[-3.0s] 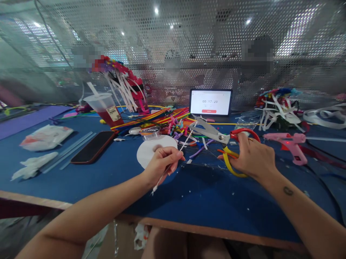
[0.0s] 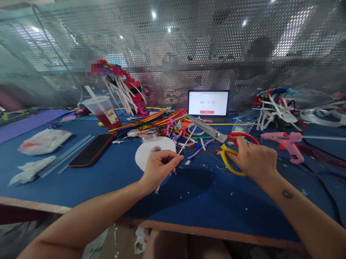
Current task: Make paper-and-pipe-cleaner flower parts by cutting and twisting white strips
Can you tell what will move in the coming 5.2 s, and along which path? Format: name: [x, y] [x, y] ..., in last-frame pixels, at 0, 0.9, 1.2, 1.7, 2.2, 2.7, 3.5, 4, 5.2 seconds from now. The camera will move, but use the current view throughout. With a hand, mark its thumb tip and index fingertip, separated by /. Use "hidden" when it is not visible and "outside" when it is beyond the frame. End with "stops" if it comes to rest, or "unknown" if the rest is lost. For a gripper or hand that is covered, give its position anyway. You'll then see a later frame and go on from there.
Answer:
scissors with red and yellow handles: [223, 139] [222, 140] [214, 148] [212, 150] [210, 151] [209, 153] [216, 146] [212, 149] [206, 156]
left hand: [183, 157]/[181, 162] [181, 152]/[181, 159] [180, 152]/[181, 160] [179, 151]/[179, 158] [180, 151]/[180, 158] [180, 151]/[179, 158] [179, 149]/[180, 156] [178, 148]/[182, 155] [180, 151]/[182, 157]
right hand: [224, 149]/[237, 141] [223, 153]/[232, 140] [217, 159]/[227, 143] [215, 162]/[226, 145] [213, 161]/[224, 147] [212, 165]/[222, 150] [215, 159]/[222, 151] [210, 166]/[219, 148] [209, 167]/[218, 156]

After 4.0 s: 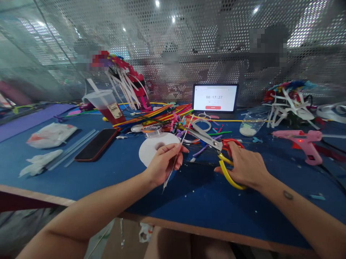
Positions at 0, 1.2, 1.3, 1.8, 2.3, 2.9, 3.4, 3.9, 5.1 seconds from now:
scissors with red and yellow handles: [218, 146] [212, 154] [213, 153] [220, 146] [217, 148] [216, 148] [216, 150] [226, 138] [207, 105]
white pipe cleaner: [178, 154] [178, 158] [178, 158] [178, 157] [179, 159] [179, 159] [180, 159] [181, 157] [180, 144]
left hand: [183, 145]/[187, 153] [185, 148]/[187, 155] [185, 147]/[187, 154] [183, 147]/[188, 155] [185, 149]/[187, 158] [186, 151]/[189, 160] [187, 151]/[189, 159] [186, 149]/[189, 158] [177, 139]/[186, 149]
right hand: [217, 164]/[226, 146] [215, 165]/[224, 153] [215, 165]/[225, 153] [219, 162]/[228, 144] [215, 166]/[227, 145] [218, 160]/[227, 145] [219, 160]/[227, 150] [226, 148]/[220, 151] [188, 118]/[195, 126]

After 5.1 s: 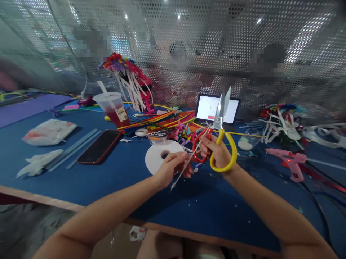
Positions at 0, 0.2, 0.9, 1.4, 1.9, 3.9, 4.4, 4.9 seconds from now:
scissors with red and yellow handles: [218, 127] [226, 123] [220, 153] [219, 156] [221, 154] hidden [226, 157] [218, 164]
white pipe cleaner: [191, 158] [194, 151] [189, 150] [190, 151] [191, 152] [176, 146] [179, 147] [188, 155]
left hand: [188, 154]/[194, 162] [191, 158]/[195, 161] [190, 156]/[192, 159] [190, 156]/[192, 160] [192, 158]/[194, 162] [187, 152]/[185, 155] [188, 152]/[187, 151] [194, 161]/[195, 162]
right hand: [201, 137]/[205, 142] [206, 131]/[210, 136] [219, 164]/[226, 154] [219, 167]/[227, 154] [222, 163]/[230, 153] unknown

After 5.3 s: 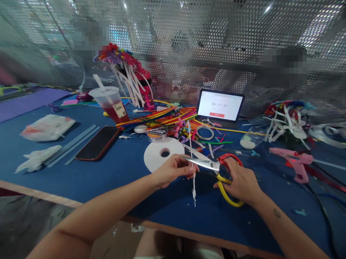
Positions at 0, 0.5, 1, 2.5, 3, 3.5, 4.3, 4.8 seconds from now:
scissors with red and yellow handles: [216, 167] [215, 167] [216, 168] [234, 155] [225, 164] [218, 172] [216, 174] [222, 171]
white pipe cleaner: [192, 163] [192, 163] [192, 163] [180, 147] [181, 148] [186, 156] stops
left hand: [198, 169]/[198, 171] [197, 170]/[198, 173] [197, 171]/[197, 174] [188, 151]/[186, 150] [187, 150]/[184, 152] [189, 155]/[187, 155] [191, 156]/[186, 160] [190, 155]/[186, 158]
right hand: [217, 178]/[222, 163] [218, 175]/[223, 162] [220, 175]/[225, 162] [228, 173]/[227, 158] [223, 185]/[226, 160] [221, 197]/[220, 168] [217, 190]/[220, 170] [220, 185]/[222, 174]

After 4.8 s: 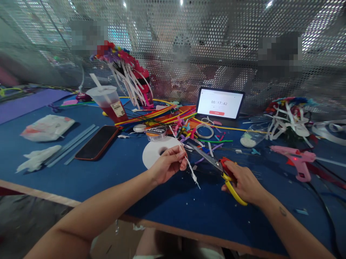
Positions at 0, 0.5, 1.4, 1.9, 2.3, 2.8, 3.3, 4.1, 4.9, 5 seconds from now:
scissors with red and yellow handles: [222, 170] [217, 171] [215, 175] [224, 168] [217, 173] [215, 178] [216, 175] [216, 178] stops
right hand: [219, 184]/[221, 173] [219, 196]/[218, 165] [218, 194]/[223, 173] [221, 181]/[223, 170] [221, 208]/[218, 168] [218, 205]/[217, 170] [219, 190]/[226, 177] [225, 214]/[218, 175] [222, 210]/[217, 174] [222, 210]/[218, 174]

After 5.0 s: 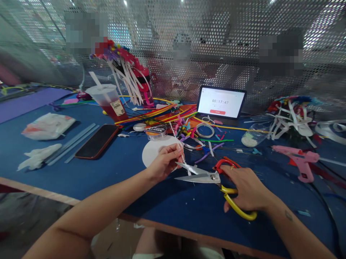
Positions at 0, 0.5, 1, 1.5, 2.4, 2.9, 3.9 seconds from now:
scissors with red and yellow handles: [216, 178] [215, 179] [215, 180] [222, 174] [226, 164] [231, 151] [163, 163]
white pipe cleaner: [181, 153] [181, 154] [181, 155] [182, 154] [187, 157] [169, 137] [165, 137]
left hand: [185, 150]/[180, 157] [186, 151]/[180, 159] [186, 152]/[180, 159] [186, 151]/[180, 158] [194, 164]/[185, 167] [177, 141]/[172, 145] [168, 139]/[165, 144]
right hand: [222, 210]/[218, 174] [221, 210]/[217, 173] [219, 203]/[219, 176] [220, 194]/[227, 181] [222, 184]/[227, 167] [231, 160]/[236, 158] [180, 144]/[179, 148]

